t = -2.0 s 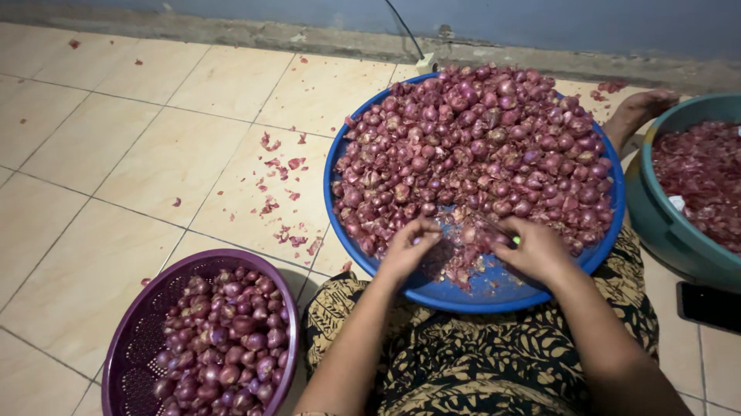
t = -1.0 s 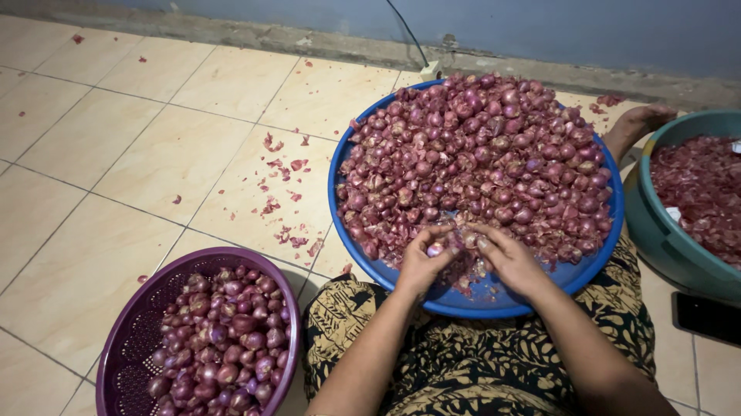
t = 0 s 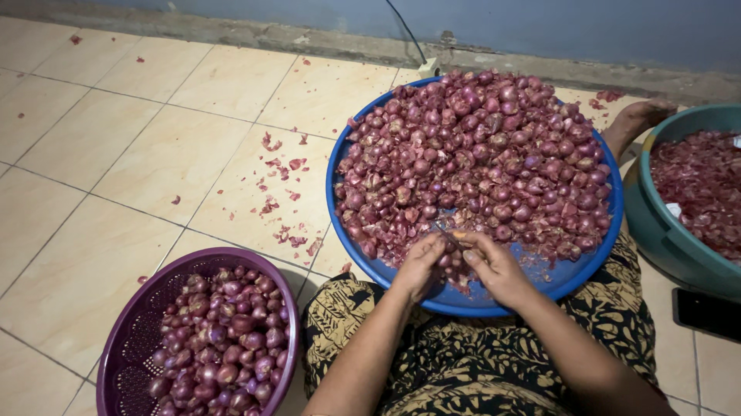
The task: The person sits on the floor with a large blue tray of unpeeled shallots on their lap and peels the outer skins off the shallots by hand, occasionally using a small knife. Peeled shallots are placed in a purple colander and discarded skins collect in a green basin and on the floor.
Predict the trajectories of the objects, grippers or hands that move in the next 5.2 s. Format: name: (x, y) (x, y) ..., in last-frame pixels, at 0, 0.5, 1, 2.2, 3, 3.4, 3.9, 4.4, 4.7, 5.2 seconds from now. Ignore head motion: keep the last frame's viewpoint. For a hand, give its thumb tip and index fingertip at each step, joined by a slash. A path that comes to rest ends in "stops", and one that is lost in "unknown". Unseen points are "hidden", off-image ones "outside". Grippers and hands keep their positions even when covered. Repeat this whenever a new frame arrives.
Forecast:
small knife with green handle: (452, 239) (452, 237) (457, 240) (460, 233) (464, 234) (464, 236) (474, 235) (489, 233) (492, 230) (508, 226)
small purple shallot: (446, 245) (447, 245) (445, 245) (449, 239) (448, 242) (448, 243) (436, 251) (437, 253) (438, 244) (438, 258)
left hand: (441, 239)/(455, 240) (449, 243)/(460, 246) (457, 250)/(454, 233) (448, 246)/(444, 230) (456, 255)/(448, 232) (457, 257)/(449, 234) (456, 258)/(437, 222) (458, 260)/(445, 226) (445, 245)/(443, 224) (437, 239)/(444, 228)
right hand: (466, 254)/(457, 237) (465, 253)/(460, 244) (472, 254)/(464, 239) (471, 247)/(462, 230) (476, 250)/(466, 230) (479, 251)/(468, 232) (473, 249)/(473, 222) (473, 240)/(475, 212) (467, 242)/(472, 212) (492, 230)/(490, 213)

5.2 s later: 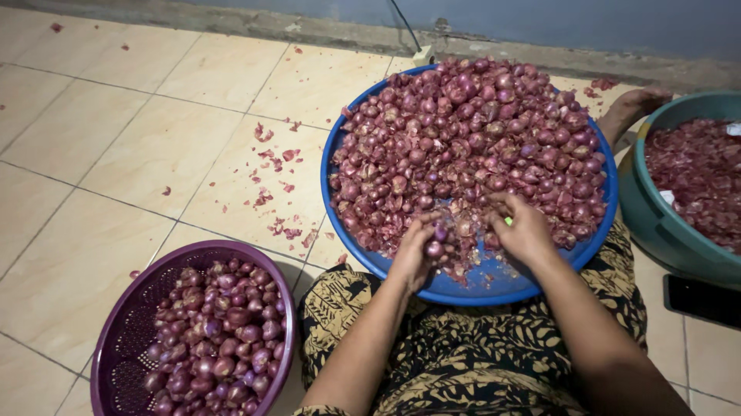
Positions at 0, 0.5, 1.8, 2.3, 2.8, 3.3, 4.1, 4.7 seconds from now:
small knife with green handle: (504, 216) (483, 227) (478, 224) (477, 218) (468, 227) (465, 228) (441, 226) (442, 223)
small purple shallot: hidden (480, 225) (457, 227) (441, 237) (429, 235) (426, 232) (410, 231) (422, 234)
left hand: (433, 229)/(439, 218) (435, 225)/(438, 222) (447, 231)/(447, 227) (458, 239)/(455, 229) (448, 231)/(442, 229) (448, 226)/(443, 218) (432, 233)/(418, 216) (443, 237)/(425, 220)
right hand: (488, 220)/(486, 203) (468, 232)/(475, 220) (456, 232)/(461, 199) (455, 230)/(459, 200) (455, 223)/(452, 212) (452, 224)/(449, 213) (445, 235)/(435, 217) (444, 225)/(436, 213)

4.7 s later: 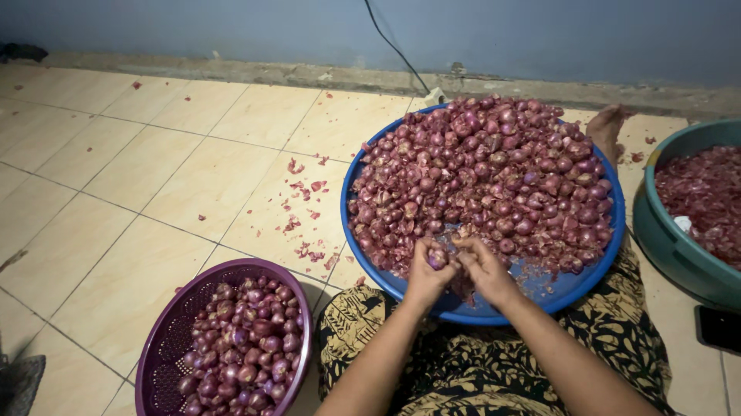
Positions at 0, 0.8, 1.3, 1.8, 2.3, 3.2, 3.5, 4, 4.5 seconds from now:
small knife with green handle: (454, 247) (451, 256) (468, 244) (522, 234) (564, 233) (461, 249) stops
small purple shallot: (437, 259) (437, 257) (420, 253) hidden hidden hidden hidden hidden hidden
small purple shallot: hidden hidden hidden hidden (498, 256) (452, 253) (454, 252) (458, 258) (451, 255)
left hand: (456, 261)/(439, 245) (450, 263)/(434, 246) (428, 258)/(419, 245) (359, 263)/(340, 237) (504, 256)/(504, 246) (455, 250)/(450, 241) (453, 251)/(451, 245) (465, 260)/(462, 253) (459, 260)/(447, 247)
right hand: (456, 250)/(448, 238) (454, 260)/(445, 241) (467, 246)/(459, 230) (503, 233)/(509, 219) (535, 236)/(540, 223) (474, 263)/(468, 241) (473, 266)/(467, 246) (473, 258)/(471, 252) (473, 266)/(465, 248)

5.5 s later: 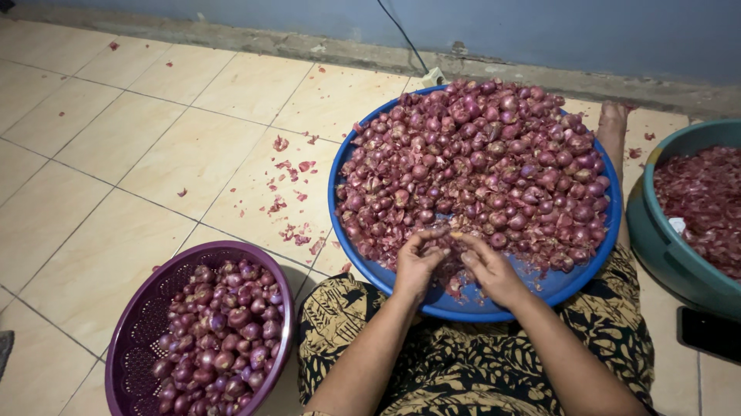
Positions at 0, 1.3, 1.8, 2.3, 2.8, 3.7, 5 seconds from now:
small knife with green handle: (456, 240) (464, 237) (455, 242) (456, 237) (454, 240) (459, 245) (500, 219)
left hand: (444, 252)/(439, 234) (435, 242)/(430, 231) (434, 242)/(431, 231) (433, 245)/(436, 235) (446, 243)/(443, 232) (449, 250)/(439, 235) (459, 246)/(459, 246)
right hand: (465, 256)/(456, 236) (470, 247)/(463, 225) (460, 253)/(449, 234) (466, 250)/(457, 230) (465, 253)/(455, 234) (473, 256)/(462, 238) (502, 239)/(509, 217)

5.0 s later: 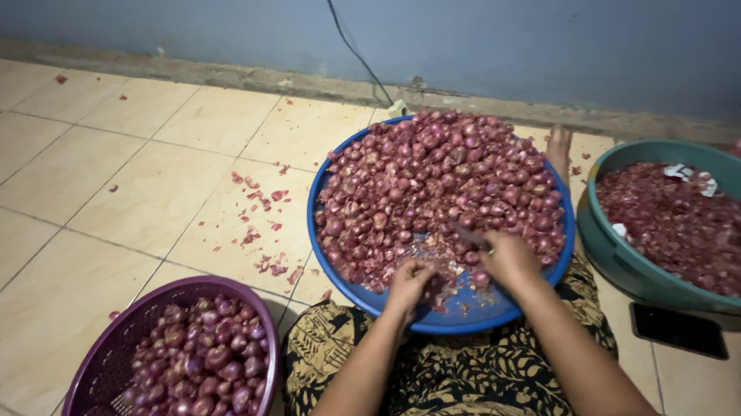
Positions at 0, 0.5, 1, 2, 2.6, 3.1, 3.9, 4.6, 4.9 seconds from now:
small knife with green handle: (470, 236) (433, 257) (455, 251) (428, 258) (446, 265) (449, 264) (444, 262) (459, 251) (464, 261)
small purple shallot: (480, 280) (432, 272) (439, 257) (431, 268) (437, 268) (437, 267) (434, 265) hidden hidden
small purple shallot: hidden hidden hidden hidden hidden hidden hidden (463, 261) (443, 264)
left hand: (434, 264)/(434, 265) (427, 268)/(430, 263) (430, 267)/(431, 254) (430, 268)/(429, 265) (437, 276)/(432, 263) (434, 273)/(426, 254) (435, 271)/(425, 250) (434, 266)/(435, 262) (436, 268)/(441, 258)
right hand: (474, 254)/(478, 233) (438, 273)/(451, 256) (453, 259)/(454, 241) (442, 273)/(440, 264) (452, 272)/(442, 262) (458, 272)/(446, 259) (460, 274)/(447, 257) (454, 272)/(464, 251) (440, 276)/(445, 252)

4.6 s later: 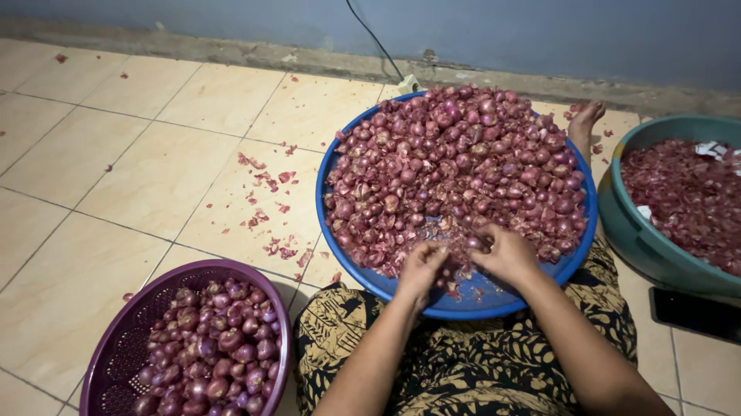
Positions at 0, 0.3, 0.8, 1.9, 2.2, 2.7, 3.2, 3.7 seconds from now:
small knife with green handle: (472, 233) (478, 244) (464, 241) (463, 244) (443, 249) (461, 246) (479, 235) (476, 233)
small purple shallot: (476, 244) (456, 247) (445, 246) (443, 252) (442, 256) (442, 256) (427, 268) hidden
left hand: (446, 249)/(447, 245) (448, 251)/(453, 241) (447, 250)/(442, 240) (437, 250)/(443, 246) (449, 260)/(449, 253) (447, 256)/(451, 254) (425, 242)/(432, 243) (428, 241)/(437, 243)
right hand: (467, 255)/(478, 234) (452, 259)/(458, 235) (464, 248)/(457, 234) (467, 257)/(458, 240) (461, 266)/(455, 255) (469, 250)/(464, 243) (480, 247)/(483, 231) (460, 231)/(461, 223)

